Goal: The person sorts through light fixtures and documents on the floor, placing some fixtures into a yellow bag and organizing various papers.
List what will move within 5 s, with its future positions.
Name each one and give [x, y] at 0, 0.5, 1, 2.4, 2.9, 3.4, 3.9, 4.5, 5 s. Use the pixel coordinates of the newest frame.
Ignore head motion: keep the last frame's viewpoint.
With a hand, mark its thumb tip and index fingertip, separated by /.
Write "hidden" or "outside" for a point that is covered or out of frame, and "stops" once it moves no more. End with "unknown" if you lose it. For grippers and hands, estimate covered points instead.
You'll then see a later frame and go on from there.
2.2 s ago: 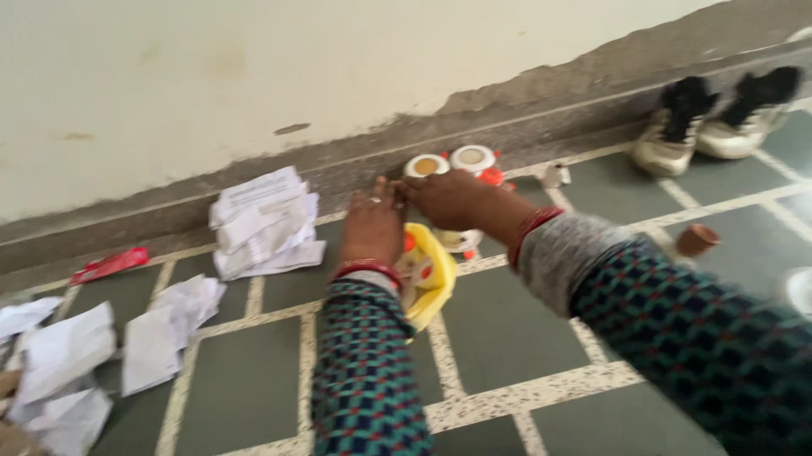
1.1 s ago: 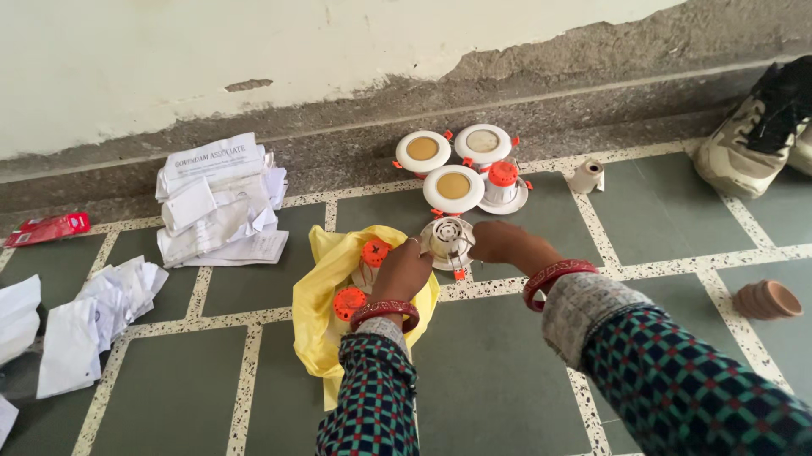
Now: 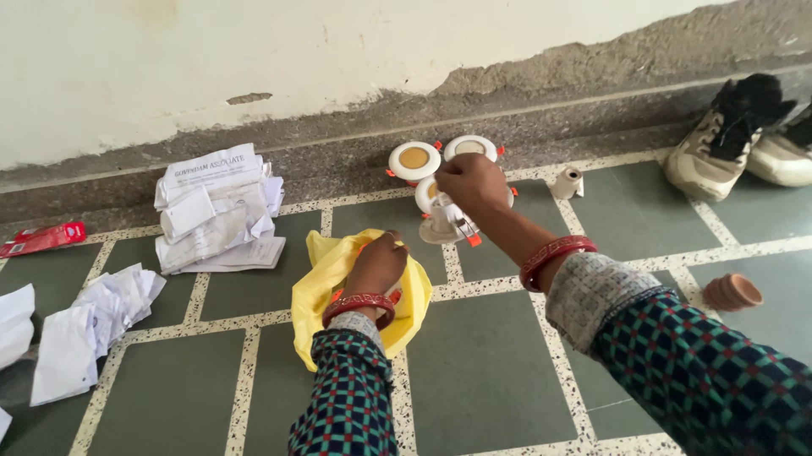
yellow plastic bag: [359, 298] [359, 298] [359, 298] [344, 287] [353, 295] [361, 309] [367, 308] [370, 303] [362, 294]
downlight with white vented back: [448, 220] [319, 238] [293, 274] [311, 317] [317, 341] [337, 358] [344, 334] stops
left hand: [399, 248]/[394, 240] [277, 197]/[296, 209] [269, 214]/[247, 231] [299, 332]/[300, 332] [305, 331]/[310, 336] [312, 315]/[283, 325] [311, 313]/[304, 324] [326, 262]/[312, 262] [344, 284]/[311, 299]
right hand: [442, 180]/[446, 178] [291, 193]/[282, 188] [282, 251]/[276, 207] [340, 322]/[324, 285] [349, 336]/[321, 332] [370, 340]/[344, 334] [398, 252]/[406, 260] [403, 251]/[402, 224] [396, 257]/[401, 226]

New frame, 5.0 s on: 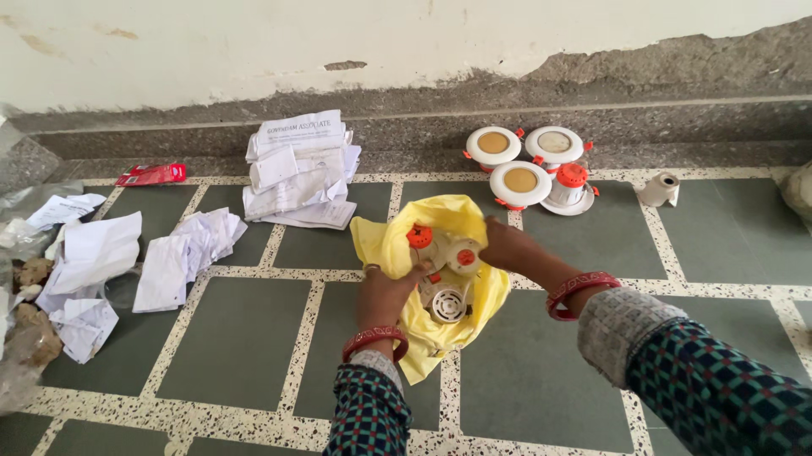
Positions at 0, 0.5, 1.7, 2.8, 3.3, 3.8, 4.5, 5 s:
yellow plastic bag: [434, 281] [428, 267] [471, 281] stops
white downlight with yellow lens: [520, 181] [520, 181] [520, 181] [525, 199] [508, 170] [459, 257] [458, 275] [453, 277]
left hand: [426, 268]/[388, 277] [373, 239]/[351, 238] [469, 256]/[463, 232] [515, 187]/[508, 197] [505, 168]/[499, 178] [451, 255]/[446, 263] [457, 247]/[442, 245] [538, 257]/[531, 253]
right hand: [478, 249]/[485, 218] [488, 185]/[497, 172] [508, 219]/[496, 205] [553, 204]/[550, 202] [553, 167]/[544, 156] [501, 257]/[498, 255] [497, 256]/[482, 243] [558, 252]/[545, 246]

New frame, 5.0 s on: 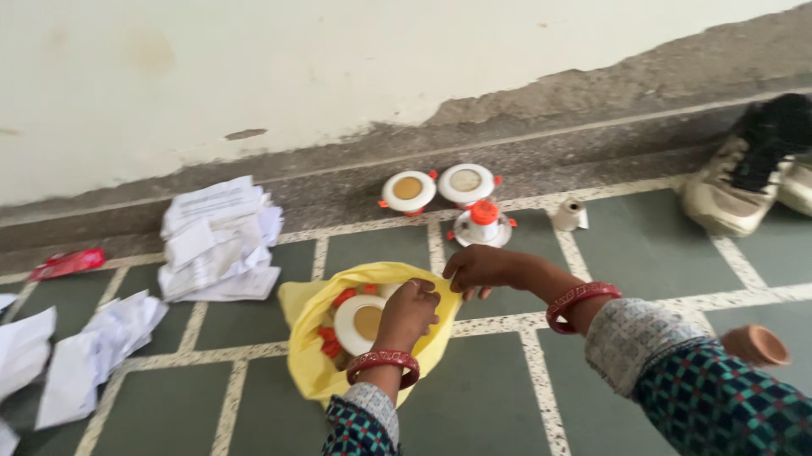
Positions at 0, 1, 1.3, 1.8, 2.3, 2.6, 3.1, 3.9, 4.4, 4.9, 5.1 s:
round white plastic cover: hidden outside outside outside [739, 447] [706, 442] [686, 432] [656, 418] [641, 410] [622, 391] [610, 385]
left hand: [436, 295]/[433, 290] [712, 366]/[714, 367] outside/[805, 440] [722, 432]/[716, 431] [692, 399]/[660, 406] [648, 391]/[623, 399] [629, 370]/[602, 371] [598, 351]/[580, 355] [570, 348]/[554, 348] [567, 343]/[554, 351] [543, 330]/[527, 335]
right hand: [455, 287]/[447, 280] [791, 327]/[773, 313] outside outside/[743, 450] [776, 448]/outside [744, 433]/outside [732, 401]/[722, 403] [677, 393]/[697, 410] [663, 362]/[670, 385] [647, 347]/[654, 369] [603, 333]/[630, 359]

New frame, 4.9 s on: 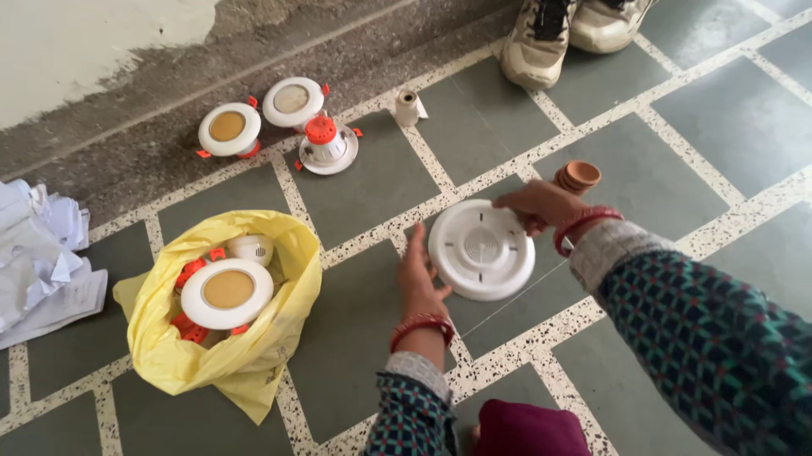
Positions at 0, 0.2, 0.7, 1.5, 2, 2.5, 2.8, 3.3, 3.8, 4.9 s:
yellow plastic bag: [225, 310] [225, 310] [225, 310] [225, 310] [225, 310] [225, 310] [225, 310] [225, 310] [237, 308] [252, 308]
round white plastic cover: [481, 248] [471, 248] [460, 242] [431, 221] [397, 201] [401, 193] [396, 138] [352, 154] [209, 194] [271, 290]
left hand: [419, 225]/[422, 237] [395, 222]/[394, 232] [393, 234]/[402, 247] [387, 228]/[396, 240] [352, 198]/[342, 215] [367, 180]/[371, 183] [393, 152]/[384, 132] [356, 227]/[354, 186] [260, 326]/[261, 327] [191, 309]/[185, 321]
right hand: [497, 203]/[508, 219] [461, 205]/[489, 219] [457, 191]/[488, 214] [432, 173]/[459, 193] [439, 161]/[444, 176] [431, 164]/[440, 184] [426, 102]/[414, 158] [370, 117]/[371, 117] [238, 170]/[217, 147] [236, 280]/[184, 273]

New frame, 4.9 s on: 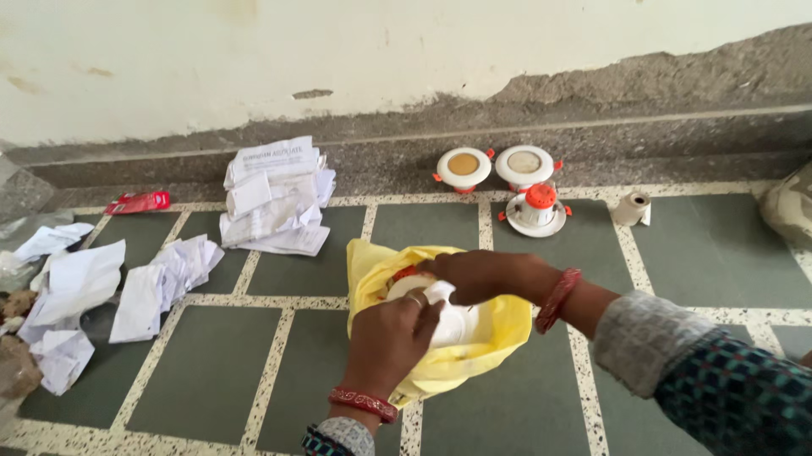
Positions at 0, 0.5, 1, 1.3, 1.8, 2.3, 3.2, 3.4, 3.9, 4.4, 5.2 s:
yellow plastic bag: [438, 323] [434, 303] [434, 303] [434, 303] [434, 303] [434, 303] [418, 331] [417, 338] [411, 329] [408, 325] [395, 308]
round white plastic cover: [454, 317] [435, 317] stops
downlight with orange cap: [538, 209] [538, 209] [538, 209] [551, 218] [547, 205] [452, 231] [389, 274] [372, 298] hidden hidden [370, 280]
left hand: [440, 303]/[423, 309] [491, 215]/[489, 223] [528, 182]/[525, 203] [539, 177]/[538, 200] [530, 164]/[536, 184] [413, 210]/[418, 230] [356, 263]/[345, 263] [334, 263]/[329, 264] [357, 243]/[354, 245] [339, 253]/[337, 259] [469, 254]/[470, 239]
right hand: [452, 296]/[416, 268] [578, 193]/[568, 188] [580, 226]/[585, 194] [552, 234]/[565, 206] [540, 217]/[557, 197] [453, 247]/[449, 214] [385, 296]/[396, 251] [389, 303]/[378, 278] [392, 286]/[402, 285] [384, 306]/[368, 287] [506, 252]/[506, 236]

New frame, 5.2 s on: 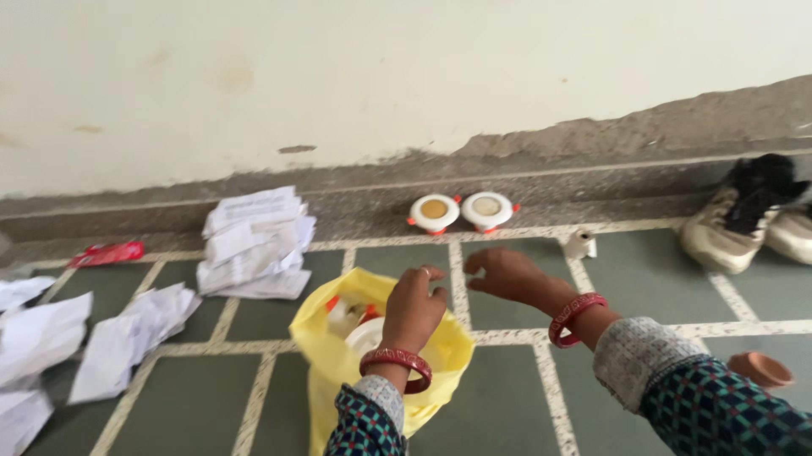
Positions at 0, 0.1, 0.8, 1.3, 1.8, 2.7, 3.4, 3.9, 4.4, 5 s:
yellow plastic bag: [374, 355] [374, 355] [374, 355] [374, 355] [374, 355] [378, 356] [361, 365] [361, 368] [377, 384] [352, 343]
white downlight with grey lens: [487, 208] [487, 208] [487, 208] [502, 234] [467, 226] [344, 323] [319, 343] [314, 319] [329, 390] hidden
left hand: [439, 287]/[439, 274] [457, 285]/[455, 270] [496, 246]/[487, 234] [494, 251]/[488, 243] [445, 294]/[435, 293] [352, 344]/[343, 353] [302, 359]/[303, 359] [312, 358]/[310, 357] [352, 315]/[349, 317] [443, 259]/[436, 236]
right hand: [471, 285]/[471, 270] [506, 288]/[504, 273] [505, 231]/[504, 222] [509, 243]/[512, 247] [482, 224]/[482, 222] [344, 331]/[335, 331] [350, 376]/[321, 346] [331, 375]/[318, 361] [368, 315]/[372, 307] [471, 237]/[467, 233]

